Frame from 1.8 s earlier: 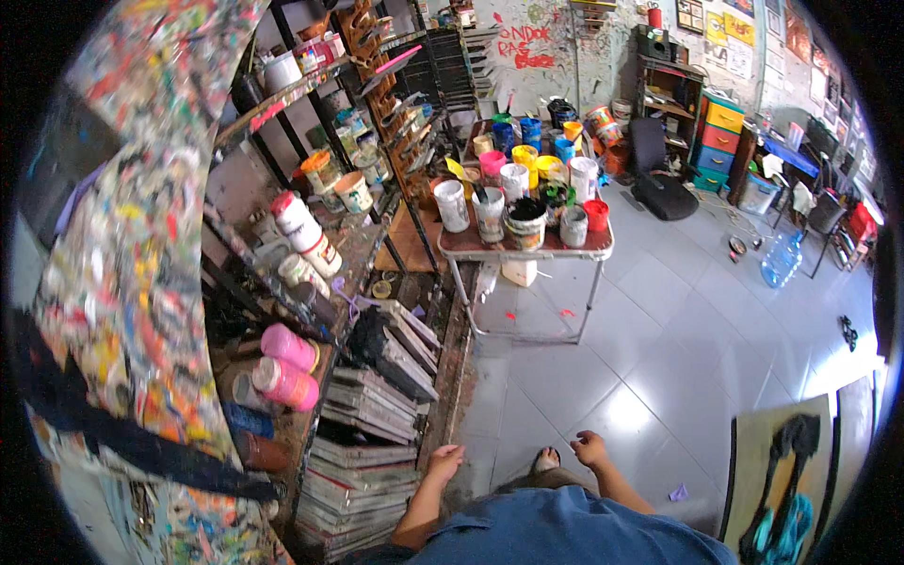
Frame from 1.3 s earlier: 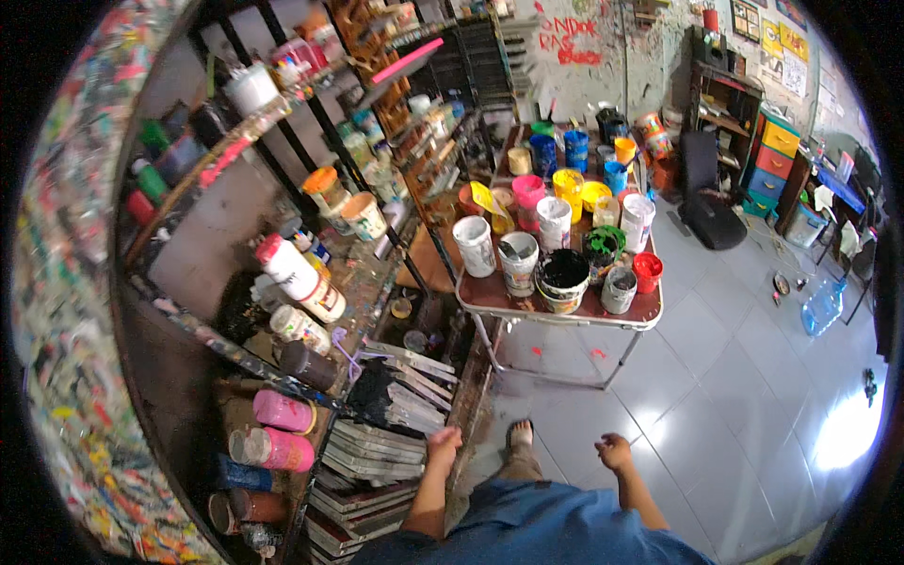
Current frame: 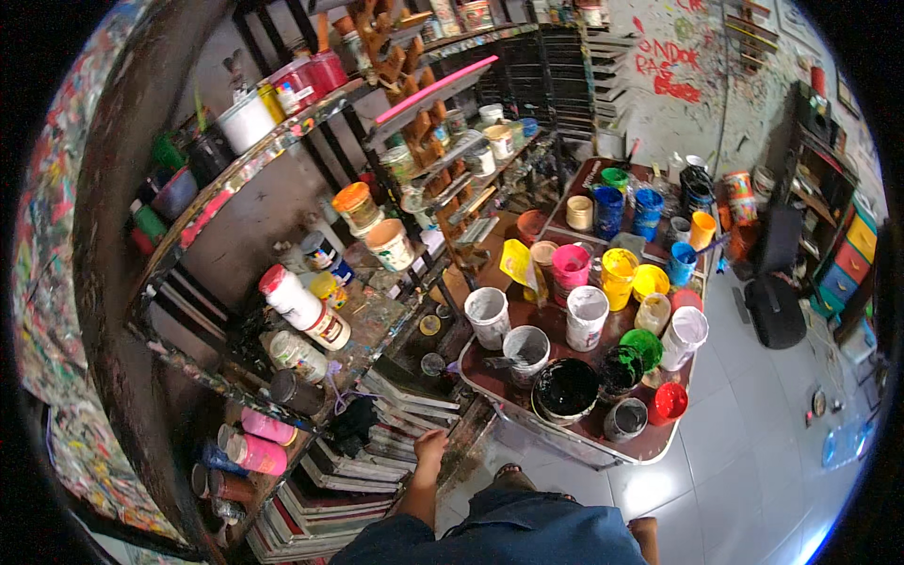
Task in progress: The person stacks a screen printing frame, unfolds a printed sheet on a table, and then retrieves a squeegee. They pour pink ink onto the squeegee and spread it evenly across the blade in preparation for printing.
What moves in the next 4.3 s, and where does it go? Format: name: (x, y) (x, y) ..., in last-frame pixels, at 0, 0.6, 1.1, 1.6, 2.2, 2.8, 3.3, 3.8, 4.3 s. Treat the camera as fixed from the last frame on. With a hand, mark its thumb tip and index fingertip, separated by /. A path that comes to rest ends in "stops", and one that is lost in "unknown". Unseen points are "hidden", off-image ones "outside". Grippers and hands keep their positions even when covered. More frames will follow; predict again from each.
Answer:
metal squeegee with pink-edged blade: (432, 97) (432, 97) (420, 108) (425, 105) (421, 109) (411, 100) stops
left hand: (443, 431)/(441, 431) (388, 248)/(366, 238) (392, 145)/(374, 127) (392, 136)/(383, 130) (389, 138)/(381, 134) unknown
right hand: (628, 526)/(633, 529) (648, 503)/(642, 505) (638, 501)/(635, 502) (635, 513)/(636, 513) (629, 523)/(630, 524) (635, 524)/(633, 523) outside unknown

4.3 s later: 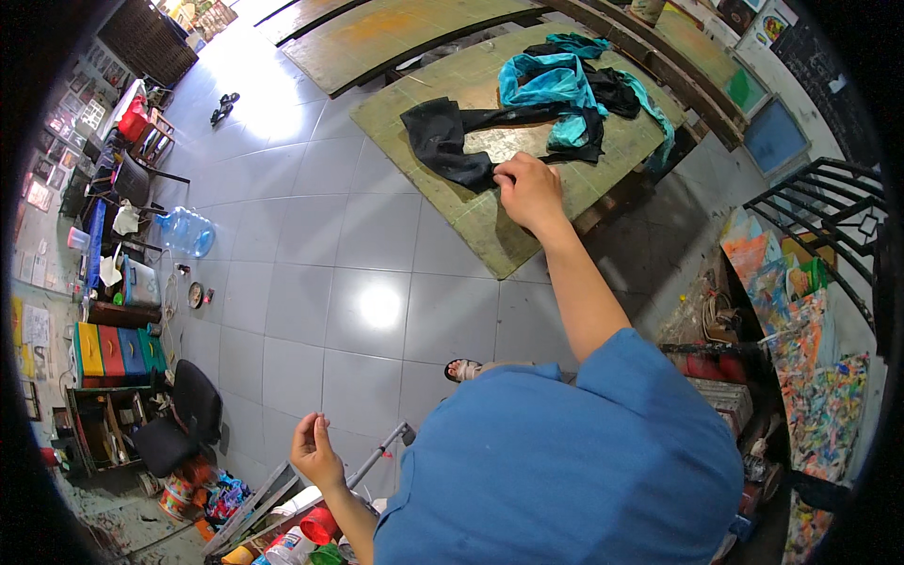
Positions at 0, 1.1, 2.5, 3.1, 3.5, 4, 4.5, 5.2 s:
left hand: (317, 421)/(314, 415) (428, 550)/(424, 556) (304, 451)/(312, 450) (242, 506)/(247, 508) (238, 528)/(243, 528) (226, 526)/(232, 526) (239, 538)/(245, 536) (248, 541)/(253, 539)
right hand: (503, 173)/(504, 166) (322, 420)/(303, 425) (202, 368)/(202, 365) (188, 478)/(187, 479) (179, 496)/(179, 496) (218, 550)/(223, 564) outside outside

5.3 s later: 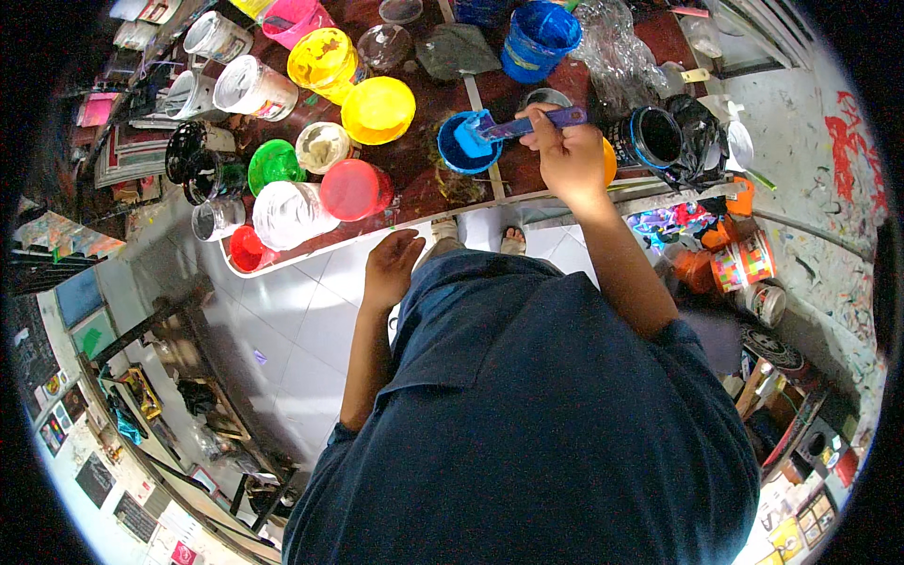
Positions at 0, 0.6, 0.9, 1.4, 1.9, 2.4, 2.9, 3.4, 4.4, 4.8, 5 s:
purple-handled ink spatula: (523, 126) (501, 132) (504, 134) (499, 139) (521, 145) stops
left hand: (420, 242)/(420, 236) (418, 250)/(414, 243) (418, 253)/(414, 246) (418, 252)/(415, 245) (427, 255)/(424, 248) (438, 285)/(433, 273) (466, 351)/(467, 341) (456, 344)/(446, 342) (445, 300)/(438, 302) (456, 355)/(455, 361) (460, 386)/(462, 388)
right hand: (529, 114)/(521, 118) (504, 129)/(500, 126) (507, 129)/(502, 126) (504, 136)/(500, 131) (528, 185)/(545, 161) (591, 307)/(589, 303) (576, 444)/(586, 435) (580, 453)/(585, 444) (650, 361)/(651, 352) (654, 337)/(654, 324) (646, 332)/(647, 321)

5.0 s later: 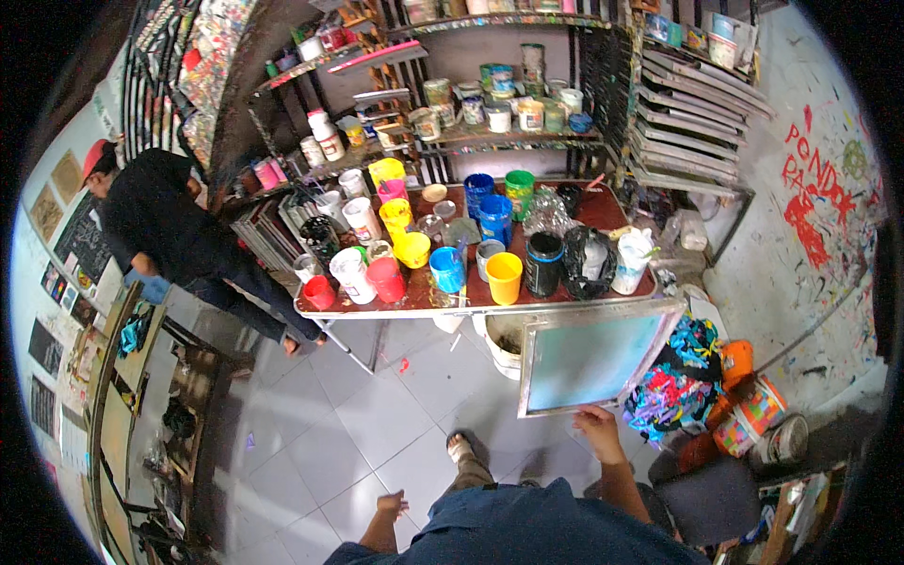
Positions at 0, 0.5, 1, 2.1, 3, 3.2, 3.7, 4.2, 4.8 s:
left hand: (402, 489)/(404, 497) (377, 512)/(382, 519) (331, 461)/(333, 468) (278, 323)/(281, 326) (304, 148)/(303, 142) (334, 108)/(332, 97) (366, 78)/(367, 68) (369, 72)/(372, 67) (362, 66)/(362, 60)
right hand: (577, 417)/(578, 410) (534, 416)/(535, 408) (484, 414)/(488, 407) (392, 381)/(396, 382) (313, 377)/(322, 388) (297, 363)/(304, 377) (276, 333)/(280, 346) (259, 333)/(261, 348) (254, 338)/(257, 345)

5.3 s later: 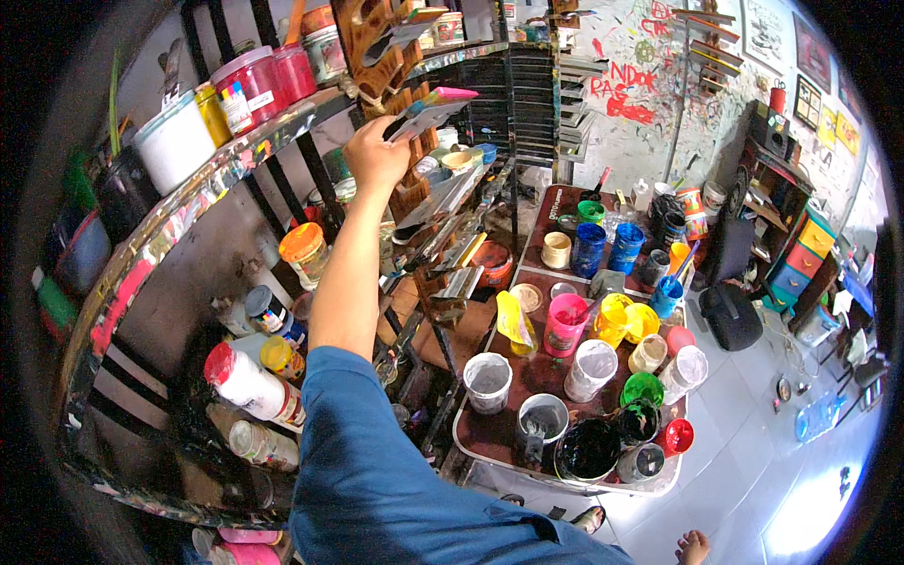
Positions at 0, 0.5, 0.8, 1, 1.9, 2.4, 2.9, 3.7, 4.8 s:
left hand: (405, 133)/(393, 119) (409, 132)/(398, 118) (401, 139)/(386, 128) (394, 146)/(378, 139) (420, 119)/(411, 103) (407, 133)/(392, 121) (388, 154)/(371, 146) (385, 161)/(372, 144) (336, 178)/(358, 156)
right hand: (692, 532)/(695, 529) (678, 537)/(679, 535) (671, 543)/(673, 541) (673, 547)/(673, 545) outside (659, 560)/(658, 559) outside outside (651, 560)/(652, 558)

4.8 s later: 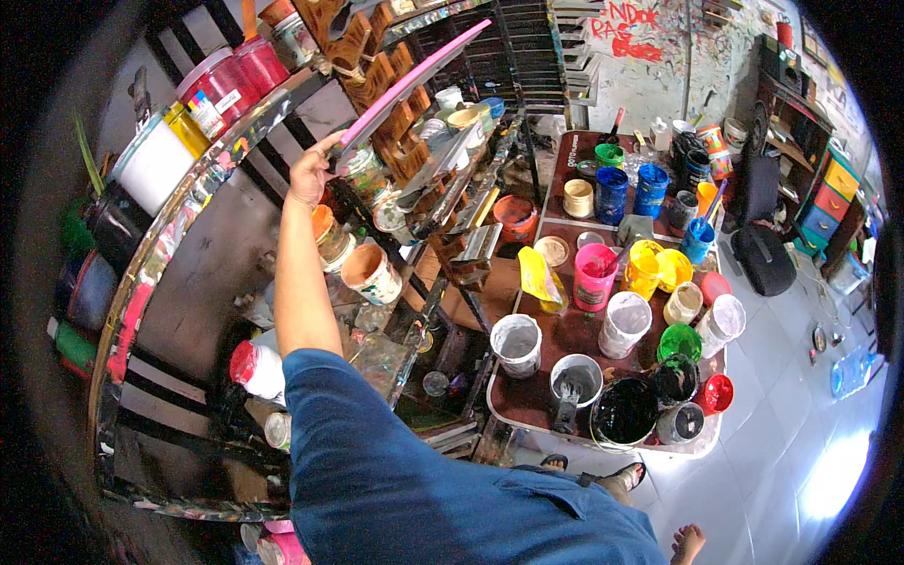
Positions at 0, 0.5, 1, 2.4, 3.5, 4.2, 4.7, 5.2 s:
metal squeegee with pink-edged blade: (408, 92) (404, 93) (411, 86) (415, 62) (645, 63) (598, 230) (553, 306) (548, 283)
left hand: (325, 159)/(346, 131) (347, 130)/(359, 152) (348, 126)/(353, 144) (379, 67)/(391, 72) (636, 97)/(639, 95) (561, 280)/(552, 272) (530, 354)/(523, 349) (528, 328)/(529, 331)
right hand: (690, 525)/(691, 522) (687, 528)/(688, 524) (689, 532)/(689, 530) (657, 532)/(654, 532) (683, 540)/(682, 538) (724, 535)/(721, 535) (756, 347)/(756, 335) (623, 251)/(622, 249)

